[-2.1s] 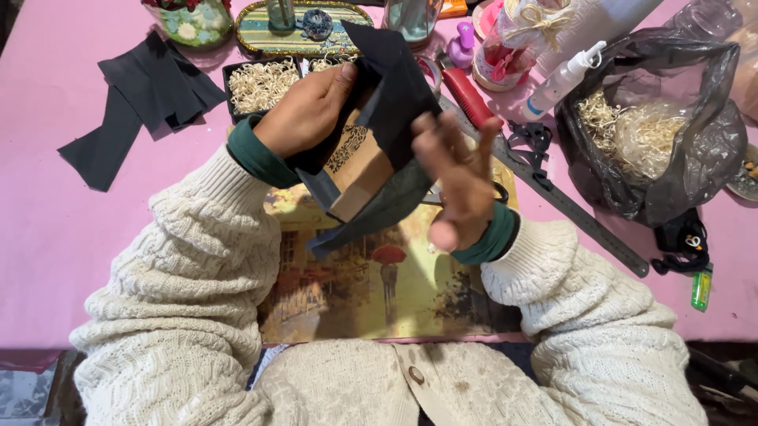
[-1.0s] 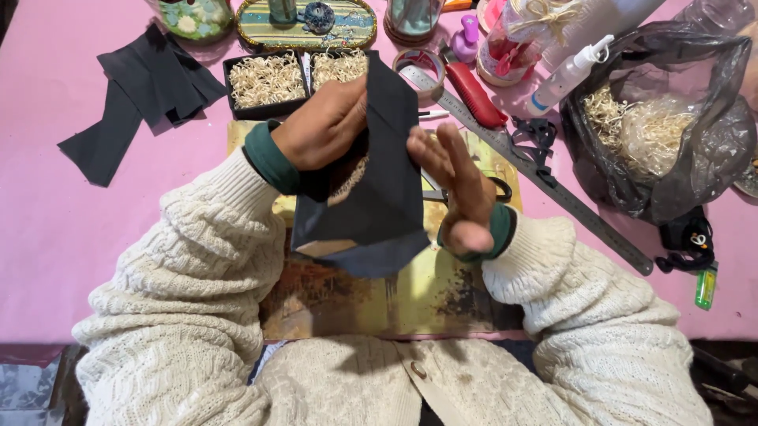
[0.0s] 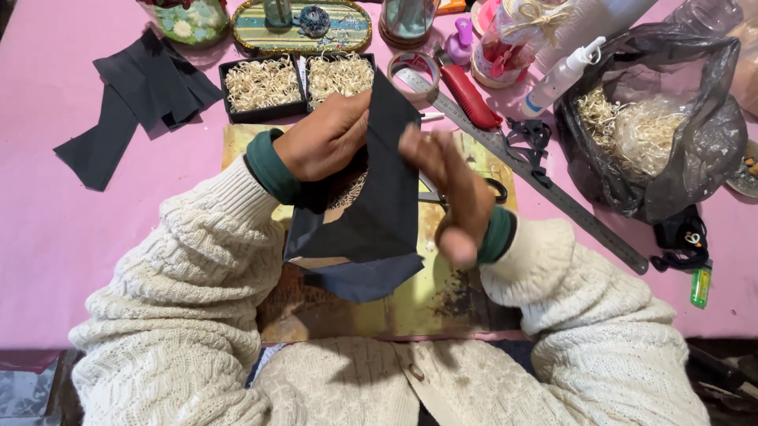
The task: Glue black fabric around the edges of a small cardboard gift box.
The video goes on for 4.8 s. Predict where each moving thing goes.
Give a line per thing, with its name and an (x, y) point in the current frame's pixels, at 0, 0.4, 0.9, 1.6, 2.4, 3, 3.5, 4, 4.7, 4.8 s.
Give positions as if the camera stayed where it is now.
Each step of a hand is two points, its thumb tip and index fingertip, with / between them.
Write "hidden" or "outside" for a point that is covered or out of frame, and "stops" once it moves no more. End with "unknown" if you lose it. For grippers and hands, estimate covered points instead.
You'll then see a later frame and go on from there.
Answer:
small cardboard box with black fabric covering: (359, 193) (357, 193) (357, 194) (373, 181) (375, 190) (375, 199) (380, 205) (383, 204) (389, 187) (393, 179)
left hand: (374, 110)/(406, 102) (373, 110)/(405, 107) (381, 109)/(408, 116) (380, 101)/(370, 97) (397, 124)/(359, 107) (403, 137)/(369, 117) (410, 146)/(375, 120) (410, 148)/(374, 110) (390, 135)/(376, 131) (388, 123)/(377, 125)
right hand: (465, 261)/(443, 132) (465, 282)/(442, 144) (473, 311)/(444, 175) (447, 111)/(427, 141) (409, 142)/(413, 168) (404, 149)/(412, 163) (407, 137)/(411, 158) (403, 150)/(417, 155) (415, 135)/(418, 137) (419, 136)/(416, 134)

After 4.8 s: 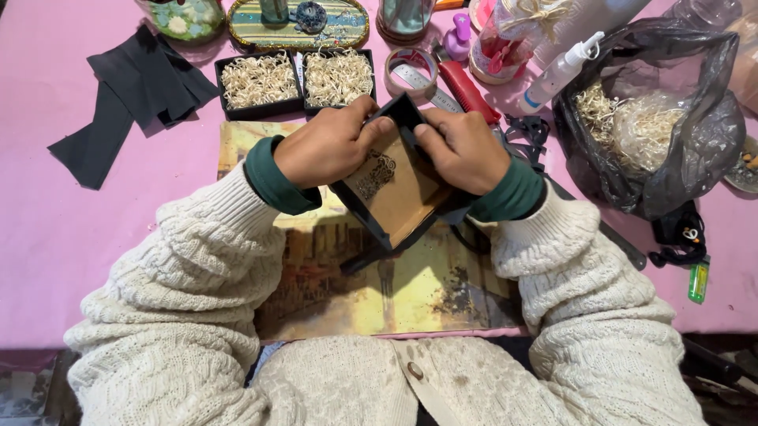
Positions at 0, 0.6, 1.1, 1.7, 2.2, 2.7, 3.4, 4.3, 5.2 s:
small cardboard box with black fabric covering: (391, 178) (382, 174) (377, 173) (374, 171) (380, 168) (388, 163) (371, 105) (373, 121) (362, 136)
left hand: (386, 122)/(375, 123) (380, 113)/(370, 120) (374, 109)/(365, 117) (373, 109)/(361, 113) (381, 116)/(367, 110) (387, 115)/(374, 106) (335, 62)/(323, 45) (346, 76)/(328, 67) (336, 75)/(334, 104)
right hand: (418, 134)/(415, 132) (416, 142)/(419, 138) (413, 160)/(417, 153) (421, 169)/(424, 164) (420, 168)/(422, 158) (425, 162)/(414, 139) (413, 126)/(416, 103) (403, 136)/(400, 131) (421, 154)/(416, 145)

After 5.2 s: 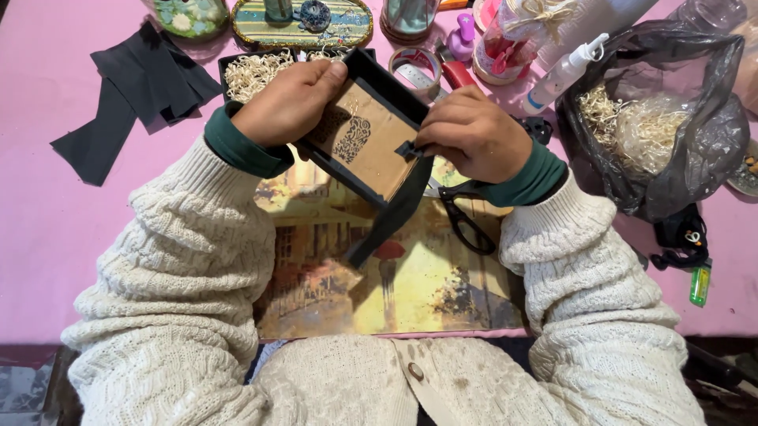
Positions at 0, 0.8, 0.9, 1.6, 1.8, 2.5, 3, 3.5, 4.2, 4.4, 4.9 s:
small cardboard box with black fabric covering: (366, 133) (363, 143) (363, 142) (361, 138) (361, 144) (363, 152) (360, 153) (360, 155) (387, 147) (397, 163) (404, 198)
left hand: (340, 70)/(337, 100) (343, 77)/(350, 106) (342, 76)/(354, 101) (344, 73)/(354, 98) (347, 74)/(350, 107) (350, 84)/(351, 116) (349, 89)/(344, 123) (350, 87)/(355, 117) (372, 99)/(362, 104) (390, 121)/(373, 106) (406, 145)/(393, 133)
right hand: (424, 151)/(420, 142) (426, 179)/(413, 161) (424, 178)/(416, 157) (427, 160)/(418, 164) (414, 168)/(417, 168) (434, 181)/(414, 167) (427, 196)/(410, 169) (412, 212)/(395, 155) (436, 147)/(432, 134) (433, 159)/(436, 136) (426, 149)/(426, 133)

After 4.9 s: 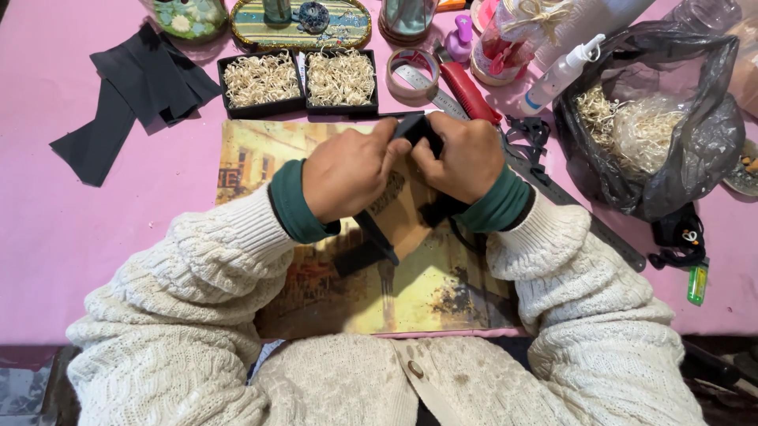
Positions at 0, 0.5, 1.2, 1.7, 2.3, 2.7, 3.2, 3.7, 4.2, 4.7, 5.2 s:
small cardboard box with black fabric covering: (403, 196) (407, 205) (391, 150) (391, 125) (394, 161) (395, 162) (397, 140) (390, 128) (400, 142) stops
left hand: (405, 144)/(392, 131) (411, 150)/(397, 138) (376, 101)/(368, 103) (361, 82)/(362, 75) (411, 120)/(403, 57) (419, 129)/(425, 106) (405, 107)/(400, 79) (365, 62)/(374, 62) (400, 99)/(398, 79) (404, 106)/(401, 87) (397, 101)/(393, 79)
right hand: (424, 147)/(425, 131) (423, 143)/(419, 129) (428, 106)/(425, 92) (452, 90)/(454, 56) (445, 136)/(422, 97) (424, 127)/(418, 94) (401, 175)/(438, 66) (470, 81)/(470, 48) (460, 92)/(460, 84) (462, 98)/(466, 98) (455, 107)/(464, 101)

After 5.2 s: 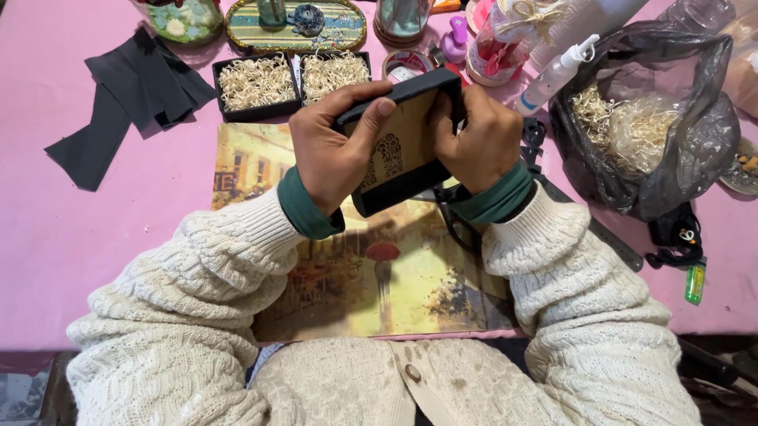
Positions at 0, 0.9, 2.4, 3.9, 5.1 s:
small cardboard box with black fabric covering: (400, 142) (365, 133) (386, 117) (373, 176) (361, 176)
left hand: (391, 106)/(388, 84) (314, 52)/(352, 53) (330, 49)/(348, 45) (351, 128)/(350, 128) (324, 112)/(356, 115)
right hand: (450, 110)/(459, 104) (582, 74)/(563, 122) (536, 106)/(524, 117) (442, 144)/(442, 151) (510, 95)/(554, 86)

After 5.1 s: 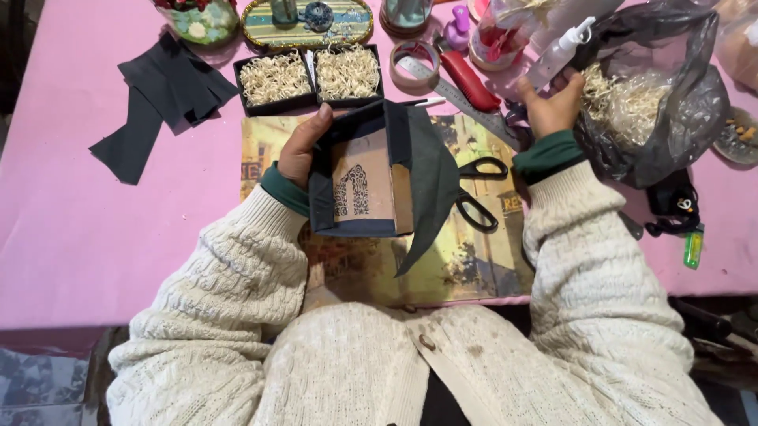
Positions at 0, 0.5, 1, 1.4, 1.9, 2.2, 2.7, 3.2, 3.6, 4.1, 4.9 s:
small cardboard box with black fabric covering: (366, 173) (361, 168) (373, 190) (379, 201) (380, 205) (381, 208) (383, 215) (385, 217) (385, 219) (384, 214) (378, 211)
clear glue bottle with white nozzle: (554, 59) (583, 28) (598, 93) (623, 71) hidden (553, 114) (578, 103) (551, 111) (550, 113) (571, 117) (527, 114)
left hand: (325, 110)/(358, 111) (322, 112)/(342, 108) (343, 134)/(362, 126) (354, 145)/(389, 151) (357, 143)/(392, 151) (358, 145)/(394, 151) (357, 145)/(387, 156) (357, 144)/(388, 155) (359, 145)/(389, 157) (356, 142)/(386, 153) (349, 140)/(378, 151)
right hand: (519, 82)/(566, 70) (561, 53)/(592, 32) (591, 144)/(663, 60) (647, 115)/(665, 9) (517, 186)/(531, 102) (521, 158)/(556, 107) (562, 173)/(598, 48) (519, 162)/(549, 91) (523, 146)/(563, 103) (635, 115)/(581, 56) (535, 180)/(560, 50)

